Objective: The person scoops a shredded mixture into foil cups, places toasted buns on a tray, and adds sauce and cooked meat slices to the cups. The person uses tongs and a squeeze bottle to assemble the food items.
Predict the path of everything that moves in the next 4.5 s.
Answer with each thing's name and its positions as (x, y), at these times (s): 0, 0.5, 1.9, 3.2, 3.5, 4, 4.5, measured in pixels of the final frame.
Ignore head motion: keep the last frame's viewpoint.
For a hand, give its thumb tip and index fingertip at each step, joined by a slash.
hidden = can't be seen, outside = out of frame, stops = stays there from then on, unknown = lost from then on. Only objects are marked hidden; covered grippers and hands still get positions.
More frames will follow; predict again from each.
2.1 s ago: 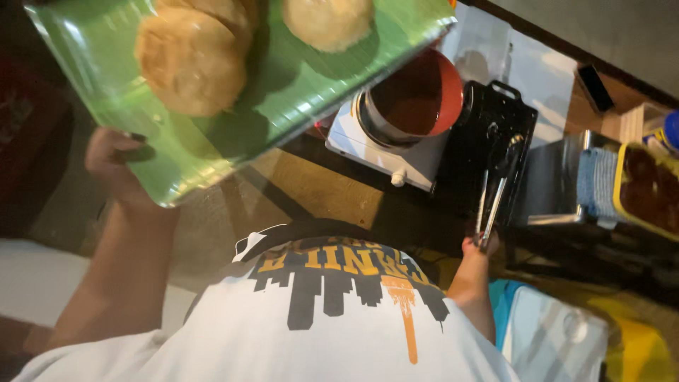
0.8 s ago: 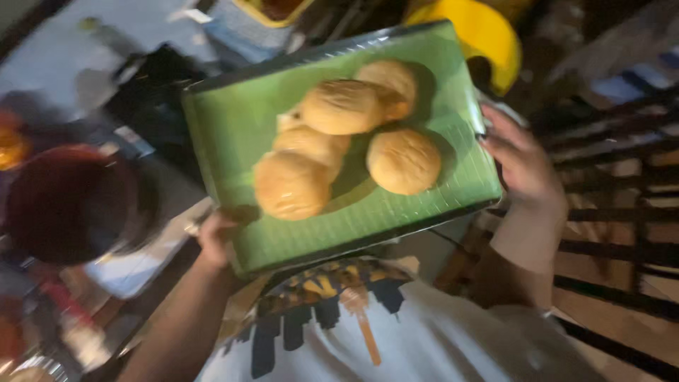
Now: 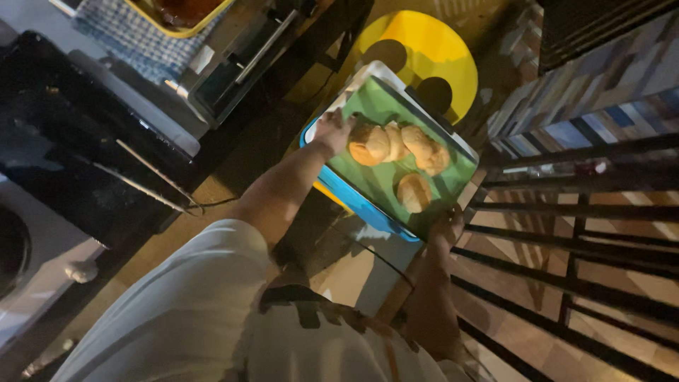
green tray of toasted buns: (397, 157) (362, 165) (362, 165) (362, 165) (362, 165) (362, 165) hidden
metal tongs with black tips: (143, 178) (143, 178) (178, 109) outside outside (269, 15) outside
yellow tray of glazed meat slices: (178, 13) (178, 13) (178, 13) outside outside outside outside
left hand: (352, 125)/(361, 107) (252, 252)/(261, 232) outside outside outside outside outside
right hand: (447, 202)/(454, 191) (219, 188)/(211, 157) (191, 187)/(195, 156) outside outside outside outside

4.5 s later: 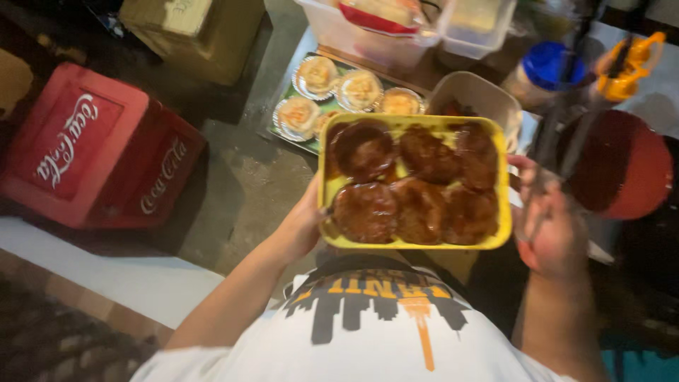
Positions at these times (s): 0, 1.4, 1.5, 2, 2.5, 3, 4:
metal tongs with black tips: (573, 111) outside outside outside outside outside outside
yellow tray of glazed meat slices: (414, 183) (404, 10) outside outside outside outside outside
left hand: (333, 209)/(342, 165) (318, 29)/(338, 8) (309, 1)/outside outside outside outside outside
right hand: (558, 189)/(525, 174) (503, 78)/(531, 44) (493, 58)/(524, 21) (469, 35)/(492, 12) (471, 48)/(491, 32) (493, 58)/(512, 51) (449, 12)/outside

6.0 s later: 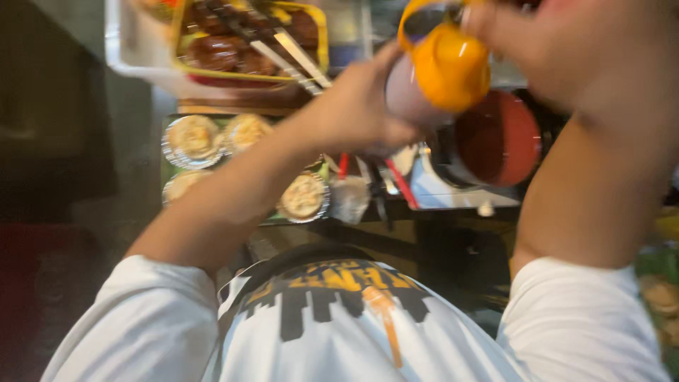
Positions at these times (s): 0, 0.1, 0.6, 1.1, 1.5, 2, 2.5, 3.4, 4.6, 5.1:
sauce squeeze bottle with orange cap: (433, 80) (376, 124) (262, 227) (272, 200) (267, 187) (296, 156) (284, 150) (290, 147) (273, 162) (277, 155)
left hand: (418, 137)/(420, 47) (373, 175)/(377, 90) (236, 274)/(228, 201) (236, 257)/(229, 243) (208, 201)/(198, 191) (241, 147)/(245, 144) (239, 142)/(245, 142) (247, 143)/(252, 141) (237, 197)/(244, 190) (236, 187)/(245, 181)

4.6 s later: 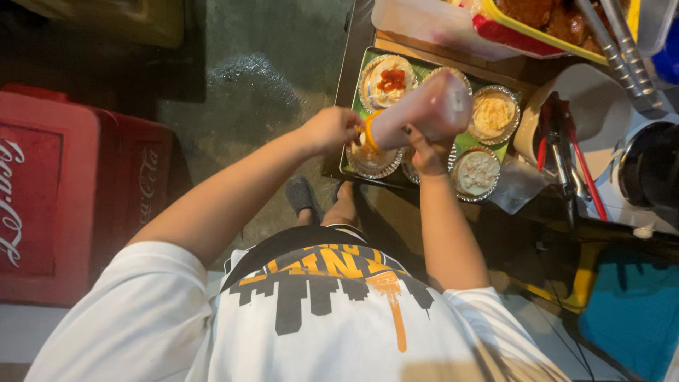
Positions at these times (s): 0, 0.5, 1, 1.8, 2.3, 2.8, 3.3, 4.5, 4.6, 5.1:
sauce squeeze bottle with orange cap: (419, 115) (426, 108) (435, 109) (443, 113) (456, 109) (498, 116) (482, 117) (486, 116) (490, 117) (459, 148)
left hand: (356, 138)/(361, 132) (357, 126)/(366, 121) (364, 125)/(372, 119) (374, 118)/(376, 108) (378, 103)/(381, 95) (420, 99)/(426, 91) (421, 93)/(428, 88) (427, 95)/(433, 90) (427, 98)/(434, 95) (391, 151)/(396, 144)
right hand: (408, 130)/(433, 100) (414, 123)/(445, 94) (423, 124)/(455, 93) (453, 118)/(462, 105) (471, 111)/(472, 98) (508, 121)/(509, 107) (470, 117)/(511, 117) (474, 117)/(523, 115) (474, 119)/(528, 123) (450, 158)/(487, 137)

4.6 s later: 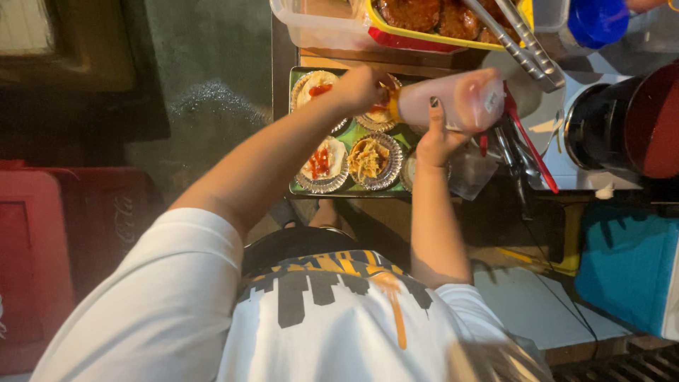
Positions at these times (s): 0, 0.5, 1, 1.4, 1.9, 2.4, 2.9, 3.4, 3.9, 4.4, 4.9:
sauce squeeze bottle with orange cap: (448, 103) (424, 138) (417, 133) (425, 135) (450, 139) (488, 156) (495, 159) (490, 164) (492, 126) (480, 123) (484, 124)
left hand: (384, 95)/(391, 91) (360, 152)/(364, 145) (357, 150)/(361, 142) (359, 151)/(365, 144) (386, 141)/(391, 132) (428, 144)/(431, 138) (431, 150)/(434, 144) (432, 152)/(433, 146) (432, 109)/(436, 100) (427, 98)/(428, 91) (428, 95)/(430, 90)
right hand: (432, 107)/(484, 102) (416, 149)/(448, 123) (409, 148)/(452, 124) (416, 149)/(455, 124) (437, 149)/(486, 133) (478, 163)/(522, 153) (480, 165)/(515, 153) (479, 172)/(523, 160) (473, 142)/(519, 128) (461, 134)/(514, 121) (467, 138)/(520, 126)

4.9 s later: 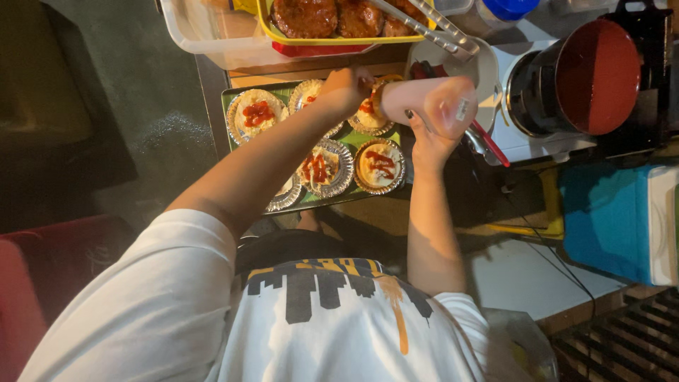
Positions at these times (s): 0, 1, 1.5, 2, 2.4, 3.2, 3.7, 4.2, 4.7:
sauce squeeze bottle with orange cap: (428, 103) (443, 152) (438, 164) (564, 148) (662, 138) outside outside (601, 19) (574, 35)
left hand: (369, 86)/(371, 81) (372, 140)/(382, 135) (360, 160)/(370, 154) (462, 186)/(470, 179) (560, 179)/(561, 174) (629, 176)/(622, 170) (494, 173)/(489, 128) (303, 247)/(287, 237) (306, 248)/(294, 239)
right hand: (412, 119)/(460, 97) (474, 156)/(452, 136) (471, 161)/(441, 137) (589, 137)/(531, 110) (673, 126)/(608, 105) outside/(656, 80) outside (616, 31)/(618, 1) (597, 42)/(594, 23)

